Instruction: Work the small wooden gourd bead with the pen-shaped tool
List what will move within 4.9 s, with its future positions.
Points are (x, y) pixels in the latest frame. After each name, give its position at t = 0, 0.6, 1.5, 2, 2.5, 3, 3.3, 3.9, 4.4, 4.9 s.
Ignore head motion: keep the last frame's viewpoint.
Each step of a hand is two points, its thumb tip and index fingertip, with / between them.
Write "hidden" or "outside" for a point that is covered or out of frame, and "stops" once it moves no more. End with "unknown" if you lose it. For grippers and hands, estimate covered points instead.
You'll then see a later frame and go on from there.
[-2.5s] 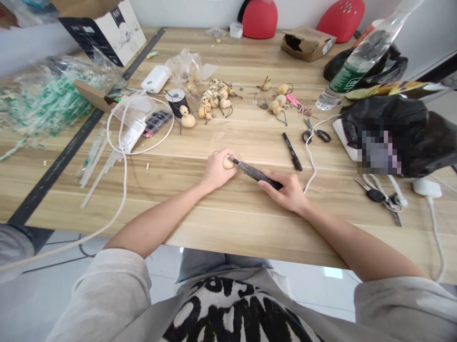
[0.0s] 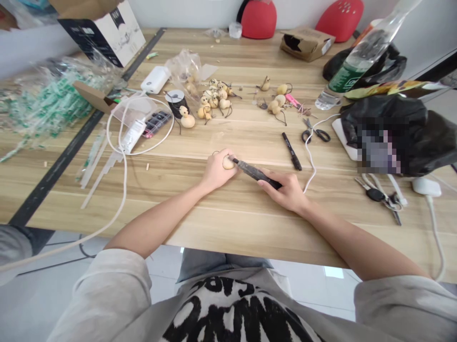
left hand: (238, 168)/(235, 163) (238, 167)/(235, 163) (237, 168)/(235, 164) (237, 168)/(235, 164) (240, 167)/(235, 160) (240, 164)/(237, 152) (242, 167)/(233, 160) (239, 166)/(237, 163) stops

